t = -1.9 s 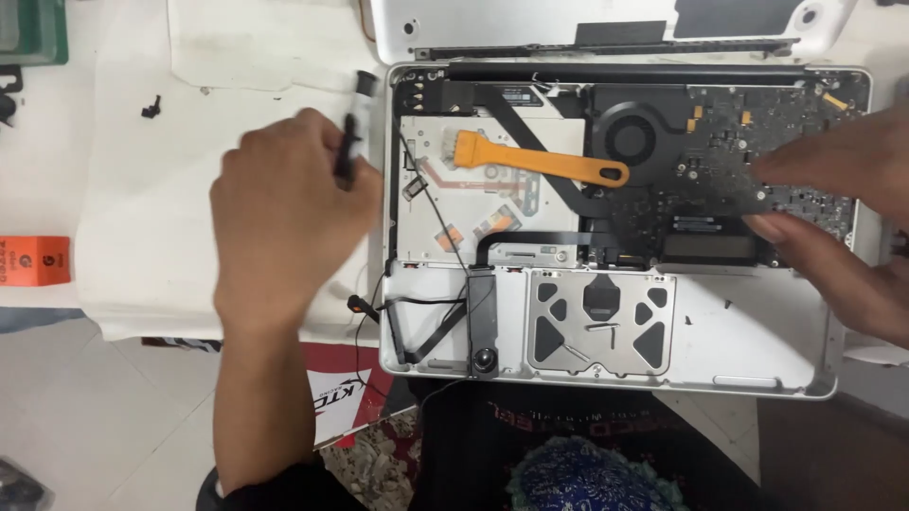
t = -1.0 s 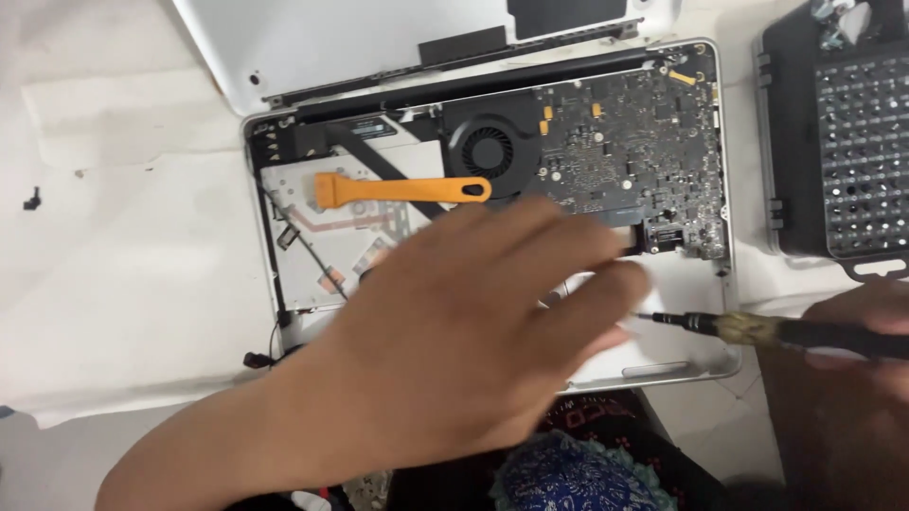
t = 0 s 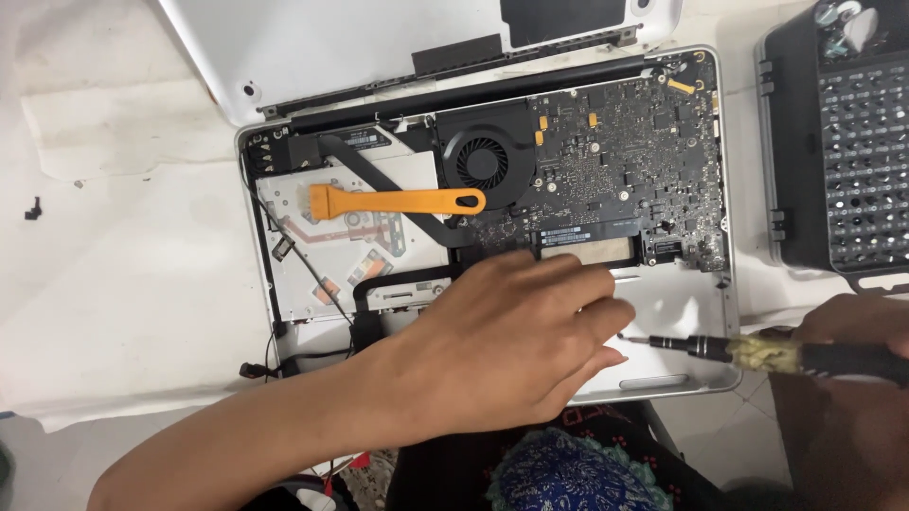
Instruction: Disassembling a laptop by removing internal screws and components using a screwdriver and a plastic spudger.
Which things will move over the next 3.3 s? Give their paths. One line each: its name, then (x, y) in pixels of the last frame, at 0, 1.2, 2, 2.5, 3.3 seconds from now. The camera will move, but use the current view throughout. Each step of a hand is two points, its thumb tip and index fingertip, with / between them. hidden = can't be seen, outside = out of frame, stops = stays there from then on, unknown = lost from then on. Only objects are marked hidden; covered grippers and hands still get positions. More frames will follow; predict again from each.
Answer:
black and white precision screwdriver with yellow tape: (795, 356) (783, 378) (768, 398) (769, 395) (807, 304)
left hand: (614, 351)/(603, 325) (584, 326)/(582, 335) (568, 360)/(572, 333) (579, 338)/(580, 338) (543, 234)/(546, 234)
right hand: (829, 336)/(831, 362) (906, 439)/(858, 371) (820, 438)/(819, 394) (807, 429)/(802, 389) (897, 357)/(867, 286)

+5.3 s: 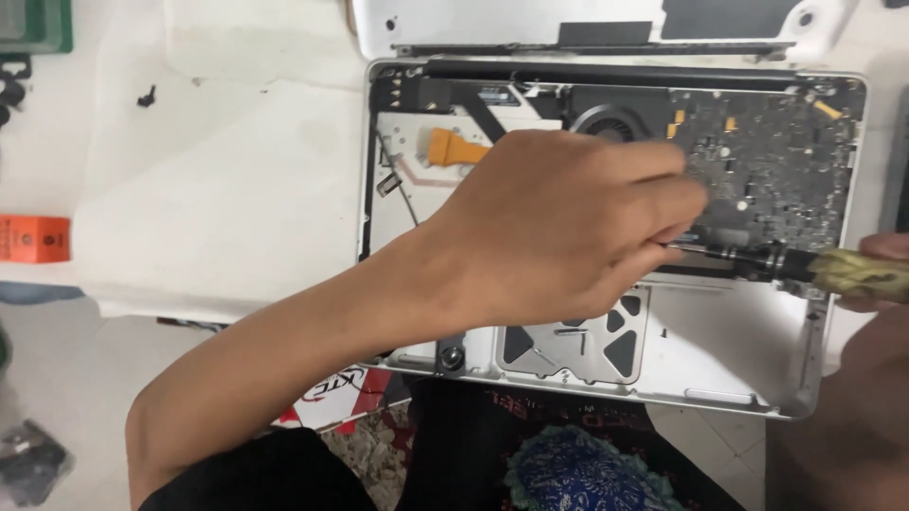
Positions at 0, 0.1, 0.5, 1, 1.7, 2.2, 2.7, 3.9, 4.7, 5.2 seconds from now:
black and white precision screwdriver with yellow tape: hidden (853, 281) (859, 297) (872, 303) (867, 421) outside (829, 401) outside outside outside
left hand: (672, 246)/(656, 233) (676, 247)/(644, 241) (672, 244)/(654, 244) (684, 243)/(663, 251) (715, 284)/(699, 321) (835, 329)/(794, 326) (860, 306)/(809, 312) (770, 319)/(715, 312) outside outside

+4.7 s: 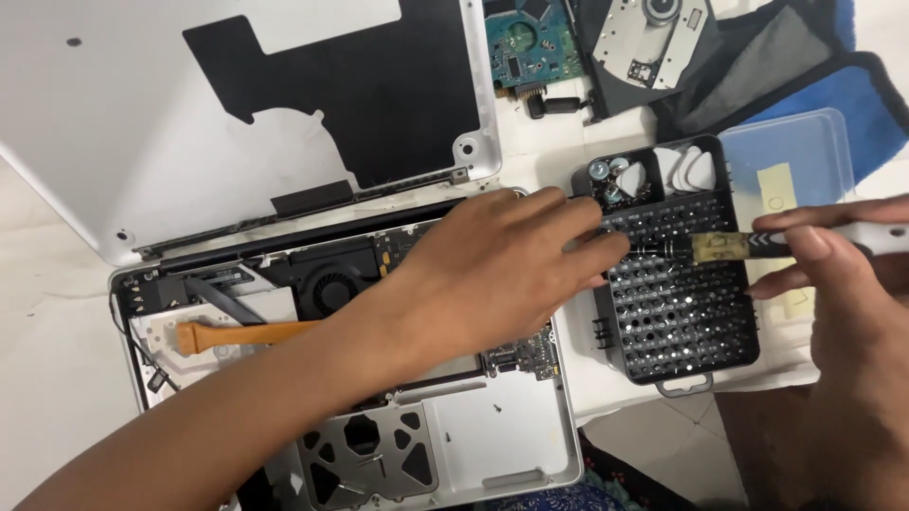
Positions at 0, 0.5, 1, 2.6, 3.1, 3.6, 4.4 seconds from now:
black and white precision screwdriver with yellow tape: (774, 244) (778, 243) (808, 244) (872, 290) hidden hidden (615, 435)
left hand: (585, 280)/(609, 245) (597, 273)/(602, 256) (643, 273)/(616, 267) (673, 319)/(659, 341) (668, 336)/(659, 357) (468, 384)/(470, 397) (371, 480)/(377, 456)
right hand: (801, 237)/(824, 215) (807, 220)/(841, 197) (885, 264)/(900, 208) outside/(871, 321) unknown

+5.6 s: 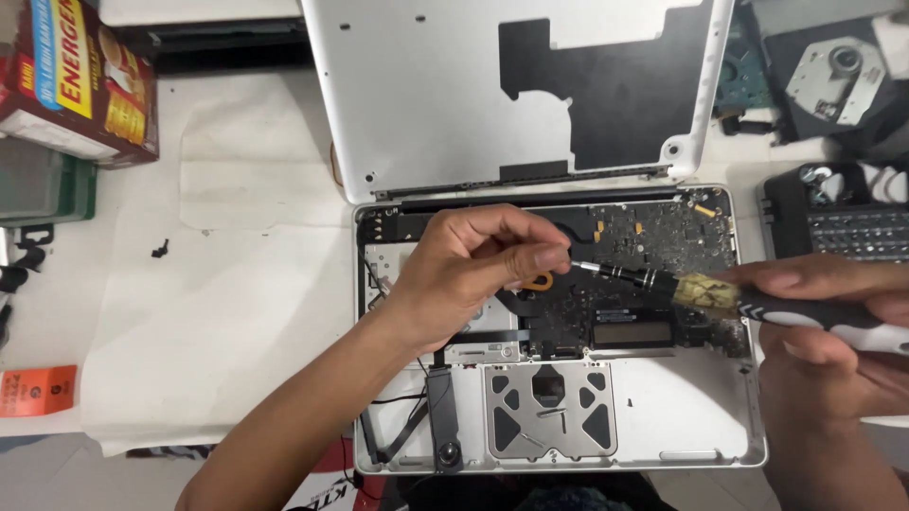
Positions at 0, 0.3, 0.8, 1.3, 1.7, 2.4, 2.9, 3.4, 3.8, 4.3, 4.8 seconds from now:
black and white precision screwdriver with yellow tape: (746, 302) (736, 302) (724, 303) (700, 303) (710, 302) (713, 306) (724, 294) (726, 304) (724, 309) (736, 308) (736, 309)
left hand: (553, 259)/(564, 246) (551, 258)/(561, 256) (553, 254)/(562, 262) (539, 236)/(547, 246) (535, 238)/(545, 242) (535, 239)/(546, 243) (535, 241)/(550, 224) (537, 240)/(546, 247) (539, 240)/(546, 246) (541, 251)/(554, 246) (536, 246)/(546, 253)
right hand: (818, 331)/(874, 309) (799, 327)/(777, 296) (801, 331)/(807, 315) (724, 319)/(724, 299) (729, 310)/(720, 287) (732, 314)/(813, 291) (756, 313)/(833, 300) (744, 298)/(752, 307) (741, 301)/(751, 315) (764, 311)/(760, 302) (759, 309)/(760, 302)

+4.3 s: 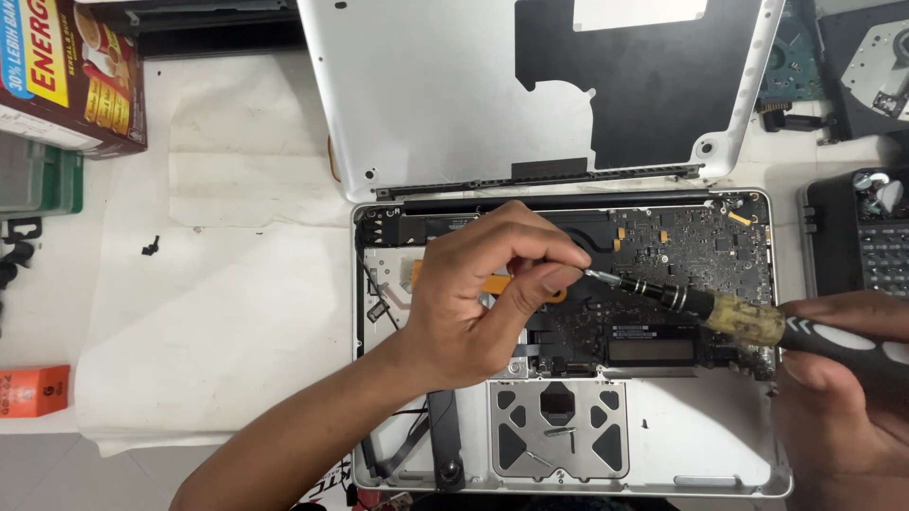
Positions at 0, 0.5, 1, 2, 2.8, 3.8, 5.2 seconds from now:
black and white precision screwdriver with yellow tape: (778, 329) (776, 329) (780, 330) (863, 386) (848, 337) (879, 364) (881, 393)
tiny screw: (588, 271) (584, 270) (584, 275) (657, 330) hidden hidden hidden
left hand: (565, 271)/(581, 265) (560, 267)/(571, 272) (559, 270)/(574, 279) (618, 334)/(624, 294) (693, 377)/(722, 328) (680, 357)/(723, 345) (690, 370)/(716, 346)
right hand: (813, 337)/(804, 323) (806, 332)/(804, 322) (812, 331)/(794, 336) (859, 394)/(847, 357) (841, 361)/(837, 343) (839, 377)/outside (872, 392)/outside

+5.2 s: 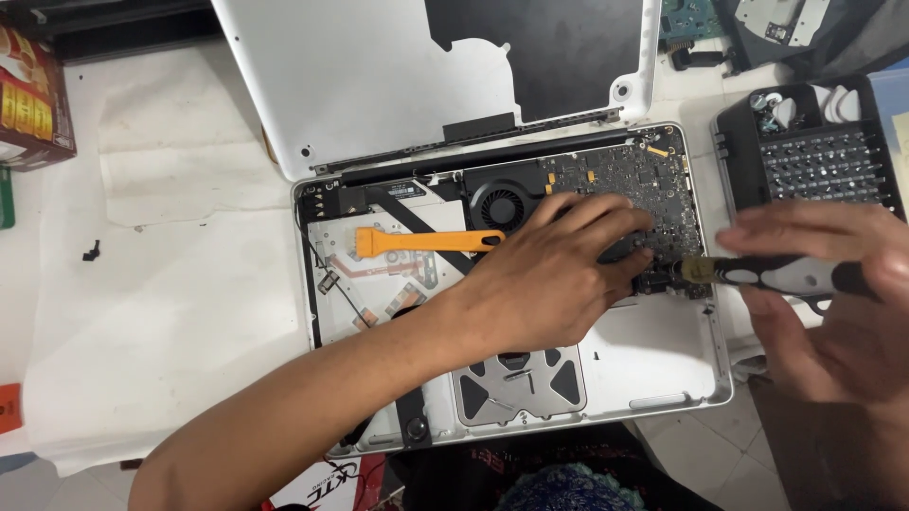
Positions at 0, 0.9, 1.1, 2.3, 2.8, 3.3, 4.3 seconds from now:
black and white precision screwdriver with yellow tape: (750, 271) (746, 275) (744, 275) (734, 278) (727, 266) (739, 243) (730, 247)
right hand: (757, 281)/(885, 257) (714, 286)/(865, 259) (741, 282)/(852, 261) (722, 287)/(838, 264) (737, 275)/(834, 235) (743, 270)/(722, 256) (748, 247)/(742, 209)

